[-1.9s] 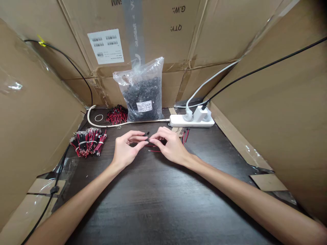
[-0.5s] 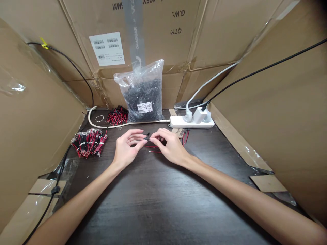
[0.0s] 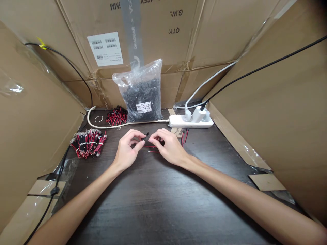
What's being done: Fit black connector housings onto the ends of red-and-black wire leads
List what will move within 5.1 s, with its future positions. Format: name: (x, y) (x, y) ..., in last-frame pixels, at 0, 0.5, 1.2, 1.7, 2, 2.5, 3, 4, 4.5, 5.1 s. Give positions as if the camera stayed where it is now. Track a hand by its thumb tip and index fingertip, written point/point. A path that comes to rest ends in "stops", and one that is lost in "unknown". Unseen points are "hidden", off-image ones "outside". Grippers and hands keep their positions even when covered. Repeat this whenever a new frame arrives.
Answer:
small black connector housing: (145, 140) (147, 138) (145, 139) (132, 132) (135, 133) (140, 133) (144, 134) (142, 136) stops
short red wire lead: (152, 146) (152, 146) (152, 146) (146, 146) (143, 146) (149, 137) (150, 136) (147, 139) stops
left hand: (146, 141)/(146, 138) (147, 141)/(146, 139) (148, 142)/(144, 139) (135, 134)/(129, 131) (133, 133)/(129, 132) (133, 135)/(129, 133) (146, 143)/(142, 133) (144, 138)/(137, 130) stops
right hand: (150, 139)/(150, 144) (151, 139)/(151, 144) (151, 139)/(151, 144) (147, 144)/(149, 142) (148, 145)/(150, 147) (154, 135)/(155, 139) (152, 135)/(150, 139) (150, 139)/(148, 142) stops

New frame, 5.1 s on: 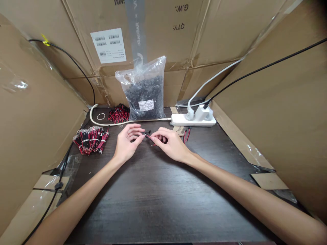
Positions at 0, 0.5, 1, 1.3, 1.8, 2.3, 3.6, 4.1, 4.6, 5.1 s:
small black connector housing: (144, 133) (145, 134) (146, 135) (148, 136) (149, 139) (150, 140) (142, 134) (141, 135) (142, 130) (142, 131)
left hand: (146, 136)/(140, 127) (147, 137)/(141, 128) (148, 137)/(142, 129) (149, 140)/(143, 130) (152, 143)/(145, 135) (153, 144)/(147, 136) (145, 137)/(140, 128) (144, 138)/(138, 128) (140, 132)/(136, 124) (110, 118)/(114, 116)
right hand: (152, 137)/(150, 141) (152, 137)/(151, 142) (152, 137)/(150, 140) (151, 137)/(151, 140) (151, 138)/(152, 142) (152, 139)/(152, 143) (149, 141)/(148, 145) (148, 143)/(150, 150) (149, 139)/(150, 144) (149, 140)/(150, 145)

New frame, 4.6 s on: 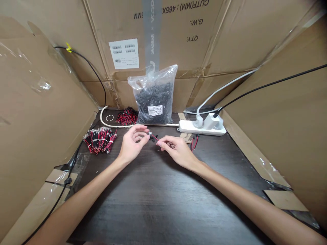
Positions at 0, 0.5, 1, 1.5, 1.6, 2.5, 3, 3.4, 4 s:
red-and-black leads with connectors: (195, 142) (195, 142) (195, 142) (195, 142) (195, 142) (195, 142) (195, 142) (183, 137) (166, 131)
left hand: (149, 136)/(145, 128) (119, 120)/(123, 118) (112, 112)/(115, 113) (160, 141)/(160, 140) (161, 138)/(159, 137) unknown
right hand: (157, 143)/(157, 148) (157, 145)/(157, 149) (157, 144)/(157, 149) (160, 141)/(158, 145) (160, 141)/(157, 144) (160, 143)/(160, 151) (155, 176)/(167, 184) (155, 183)/(161, 187) (171, 137)/(182, 152)

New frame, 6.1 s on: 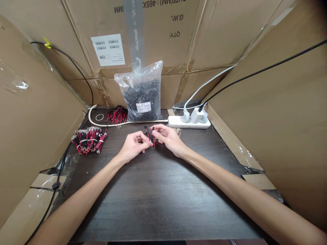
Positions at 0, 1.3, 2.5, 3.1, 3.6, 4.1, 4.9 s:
left hand: (154, 143)/(147, 144) (152, 143)/(151, 139) (154, 140)/(156, 140) (154, 140)/(156, 139) (151, 141)/(153, 139) (114, 114)/(113, 114) (139, 137)/(141, 132)
right hand: (152, 132)/(150, 130) (151, 132)/(150, 130) (153, 131)/(151, 128) (153, 131)/(152, 128) (154, 130)/(153, 123) (151, 134)/(150, 131) (153, 139)/(150, 139)

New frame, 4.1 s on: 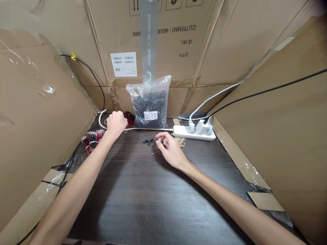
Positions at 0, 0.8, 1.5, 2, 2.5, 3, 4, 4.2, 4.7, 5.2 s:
small black connector housing: hidden (145, 141) (149, 141) (151, 144) (150, 142) (150, 142) (152, 144) stops
short black wire lead: hidden hidden (160, 147) (154, 147) (155, 143) (154, 144) (155, 145) stops
left hand: (123, 119)/(122, 119) (145, 143)/(147, 138) (151, 142)/(149, 139) (152, 145)/(152, 140) (154, 146)/(151, 141) (153, 145)/(150, 138) (154, 145)/(151, 141) (153, 146)/(151, 140) (155, 147)/(153, 142) (155, 148)/(153, 143)
right hand: (157, 141)/(156, 138) (158, 145)/(155, 146) (162, 146)/(163, 147) (157, 145)/(156, 147) stops

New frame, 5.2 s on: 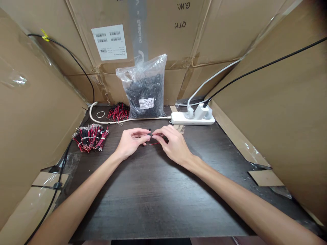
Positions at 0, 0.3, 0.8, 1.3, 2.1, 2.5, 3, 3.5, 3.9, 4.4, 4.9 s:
short red wire lead: (154, 144) (154, 144) (154, 144) (154, 144) (154, 144) (152, 144) (152, 145) (155, 138) (153, 136) stops
small black connector housing: (150, 135) (151, 137) (152, 138) (151, 137) (132, 127) (135, 129) (138, 129) (146, 134) stops
left hand: (153, 138)/(151, 133) (152, 139)/(151, 134) (154, 142)/(154, 138) (153, 142)/(151, 136) (134, 129)/(132, 126) (135, 130)/(135, 129) (138, 131)/(138, 129) (147, 137)/(146, 134) stops
right hand: (155, 136)/(153, 137) (155, 135)/(153, 140) (157, 137)/(154, 142) (155, 136)/(154, 140) (153, 138)/(154, 137) (153, 141)/(154, 144) (153, 142)/(155, 145) (159, 135)/(153, 136) (155, 136)/(152, 130) stops

